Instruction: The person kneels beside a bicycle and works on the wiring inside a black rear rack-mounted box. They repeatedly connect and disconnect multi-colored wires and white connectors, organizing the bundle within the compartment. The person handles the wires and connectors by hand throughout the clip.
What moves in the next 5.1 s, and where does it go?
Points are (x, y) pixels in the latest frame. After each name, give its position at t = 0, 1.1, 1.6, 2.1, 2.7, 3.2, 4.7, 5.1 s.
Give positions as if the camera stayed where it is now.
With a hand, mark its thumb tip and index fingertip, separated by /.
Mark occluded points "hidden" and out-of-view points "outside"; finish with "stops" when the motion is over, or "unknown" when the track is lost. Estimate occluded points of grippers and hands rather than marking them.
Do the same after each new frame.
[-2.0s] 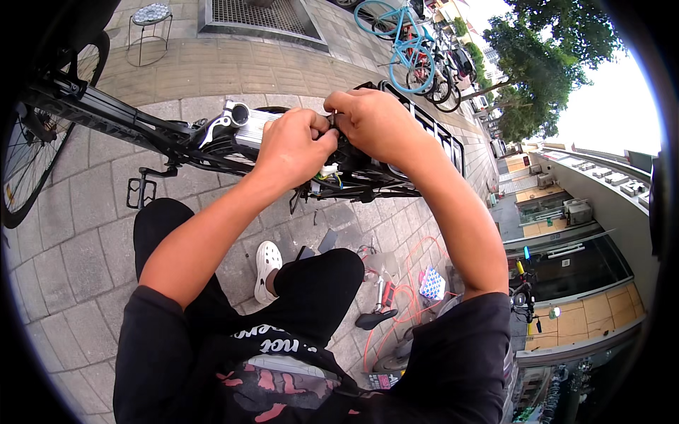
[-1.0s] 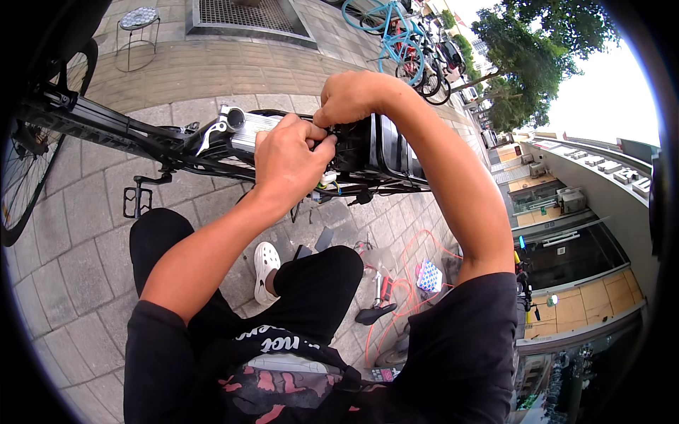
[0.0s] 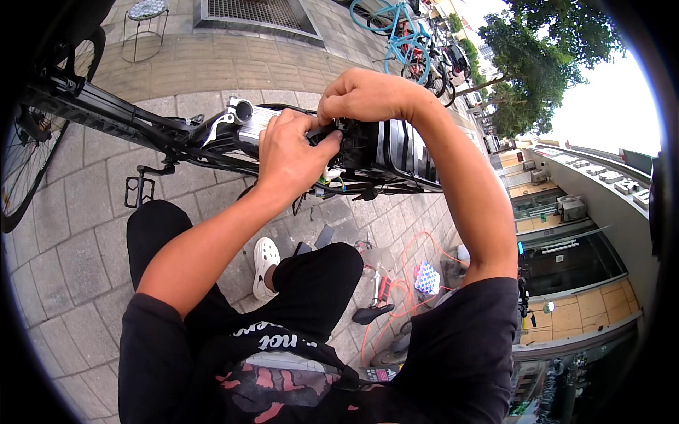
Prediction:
multi-colored wire bundle with white connectors: (333, 163) (341, 161) (344, 159) (336, 155) (316, 149) (326, 151) (324, 144) (329, 142)
left hand: (334, 136)/(317, 127) (347, 139)/(338, 136) (343, 130)/(337, 127) (353, 128)/(347, 126) (330, 113)/(319, 115) (329, 118)/(315, 122) (344, 99)/(338, 101) (345, 101)/(341, 103)
right hand: (326, 112)/(328, 121) (356, 121)/(369, 126) (367, 137)/(376, 142) (372, 132)/(384, 140) (348, 131)/(358, 136) (373, 128)/(369, 106) (345, 127)/(357, 111) (349, 132)/(357, 125)

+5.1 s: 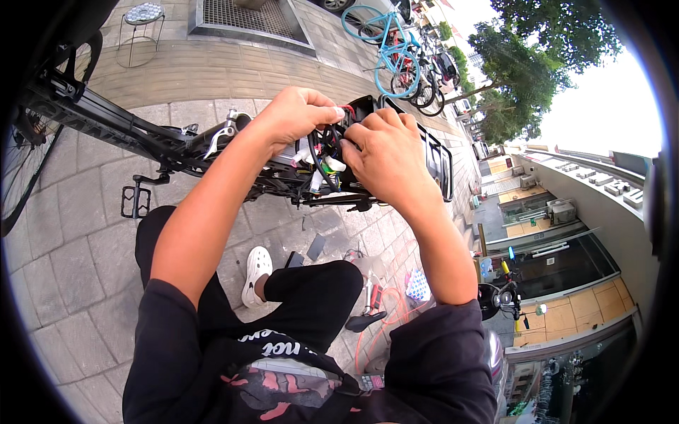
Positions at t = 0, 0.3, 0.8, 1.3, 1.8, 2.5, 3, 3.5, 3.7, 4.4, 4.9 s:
multi-colored wire bundle with white connectors: (326, 155) (328, 156) (328, 163) (326, 164) (321, 164) (315, 171) (320, 168) (323, 170) (323, 169) (326, 165) (330, 167)
left hand: (341, 115)/(336, 116) (339, 116)/(335, 119) (348, 120)/(346, 122) (322, 130)/(350, 120) (329, 135)/(331, 135) (324, 144)/(320, 150) (335, 141)/(332, 145) (353, 130)/(351, 141) (353, 133)/(351, 138) (342, 116)/(344, 126) (340, 138)/(346, 124)
right hand: (345, 145)/(353, 138) (351, 131)/(360, 124) (349, 137)/(358, 136) (341, 142)/(348, 140) (340, 147)/(346, 142) (337, 152)/(344, 142) (335, 154)/(355, 136) (343, 160)/(355, 152) (347, 158)/(354, 154) (350, 141)/(357, 138) (351, 129)/(356, 124)

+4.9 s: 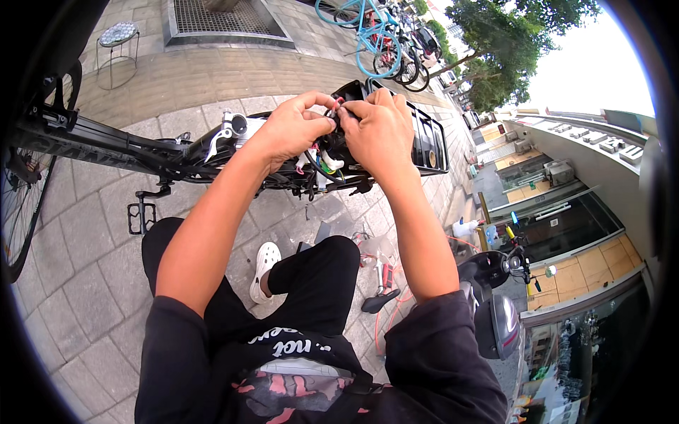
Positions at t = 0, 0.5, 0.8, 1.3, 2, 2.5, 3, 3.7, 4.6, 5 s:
multi-colored wire bundle with white connectors: (327, 154) (329, 157) (331, 163) (332, 165) (338, 168) (341, 167) (340, 170) (341, 170) (333, 165) (334, 167)
left hand: (333, 125)/(337, 111) (332, 125)/(321, 112) (339, 138)/(325, 134) (340, 135)/(324, 134) (338, 143)/(323, 141) (338, 142)/(320, 149) (335, 141)/(317, 153) (337, 144)/(320, 159) (338, 139)/(330, 137) (338, 142)/(335, 140)
right hand: (342, 115)/(346, 109) (338, 119)/(350, 113) (333, 112)/(344, 111) (317, 100)/(342, 96) (309, 133)/(344, 127) (317, 122)/(351, 128) (315, 121)/(337, 125) (325, 127)/(318, 119) (323, 118)/(308, 117) (333, 95)/(338, 109)

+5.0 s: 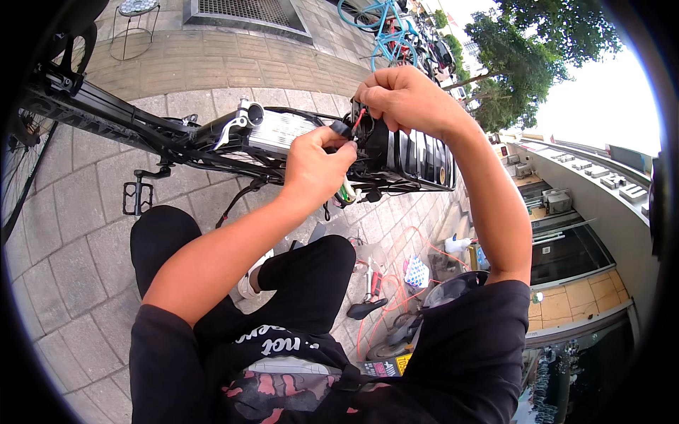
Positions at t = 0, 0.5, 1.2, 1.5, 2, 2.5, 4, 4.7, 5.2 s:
multi-colored wire bundle with white connectors: (349, 172) (355, 178) (359, 177) (354, 180) (355, 177) (354, 171) (322, 162) (328, 162) (328, 163)
left hand: (356, 146)/(352, 143) (353, 147)/(353, 128) (355, 147)/(361, 119) (359, 144)/(356, 133) (362, 140)/(359, 134) (356, 131)/(352, 126) (325, 124)/(331, 109) (333, 143)/(323, 132) (334, 142)/(327, 133)
right hand: (360, 98)/(362, 113) (352, 119)/(368, 146) (363, 135)/(376, 142) (377, 133)/(388, 146) (360, 131)/(382, 146) (371, 123)/(389, 129) (335, 126)/(358, 126) (346, 122)/(358, 119) (346, 117)/(359, 118)

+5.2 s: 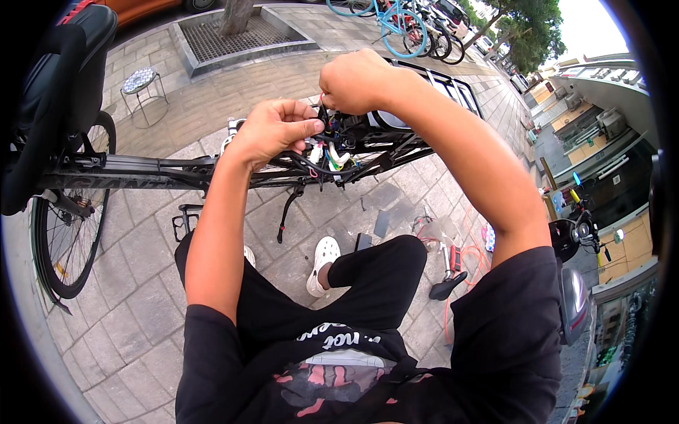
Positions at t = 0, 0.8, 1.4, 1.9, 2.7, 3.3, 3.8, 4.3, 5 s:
multi-colored wire bundle with white connectors: (327, 147) (298, 144) (297, 136) (296, 133) (297, 135) (297, 137) (286, 128) (301, 138) (305, 129)
left hand: (321, 126)/(315, 122) (309, 114)/(308, 118) (318, 98)/(314, 107) (312, 95)/(313, 104) (315, 94)/(313, 101) (320, 95)/(314, 102) (319, 90)/(309, 103) (319, 89)/(317, 101) (316, 87)/(317, 96)
right hand: (325, 101)/(341, 97) (310, 123)/(322, 117) (320, 118)/(327, 116) (321, 117)/(326, 118) (315, 144)/(324, 119) (318, 123)/(330, 119) (307, 116)/(315, 114) (321, 121)/(324, 125) (324, 104)/(333, 99)

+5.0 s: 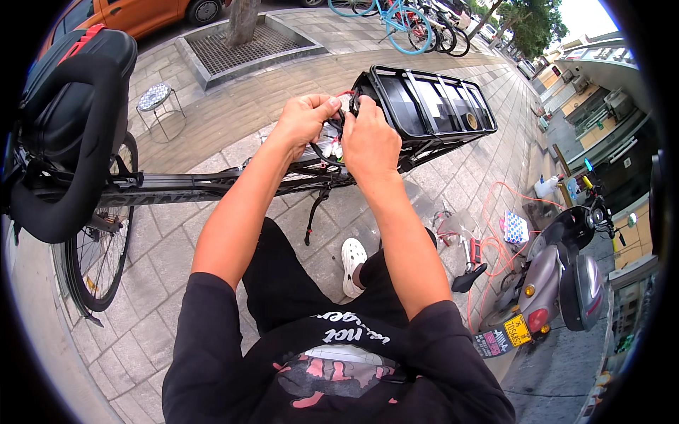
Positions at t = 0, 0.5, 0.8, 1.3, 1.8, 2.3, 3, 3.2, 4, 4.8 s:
multi-colored wire bundle with white connectors: (332, 139) (336, 146) (336, 148) (334, 146) (333, 145) (327, 142) (327, 149) (323, 151) (316, 149) (310, 146)
left hand: (340, 99)/(341, 107) (347, 103)/(347, 108) (354, 104)/(354, 107) (359, 106)/(354, 109) (358, 104)/(352, 108) (344, 102)/(342, 105) (334, 100)/(333, 118) (335, 112)/(327, 124) (324, 97)/(324, 106) (317, 90)/(316, 108)
right hand: (348, 116)/(356, 110) (350, 128)/(350, 125) (349, 129)/(346, 126) (343, 124)/(355, 132) (347, 119)/(357, 127) (343, 119)/(345, 123) (393, 188)/(391, 180) (394, 197)/(392, 190) (382, 200)/(379, 193) (384, 199)/(381, 194)

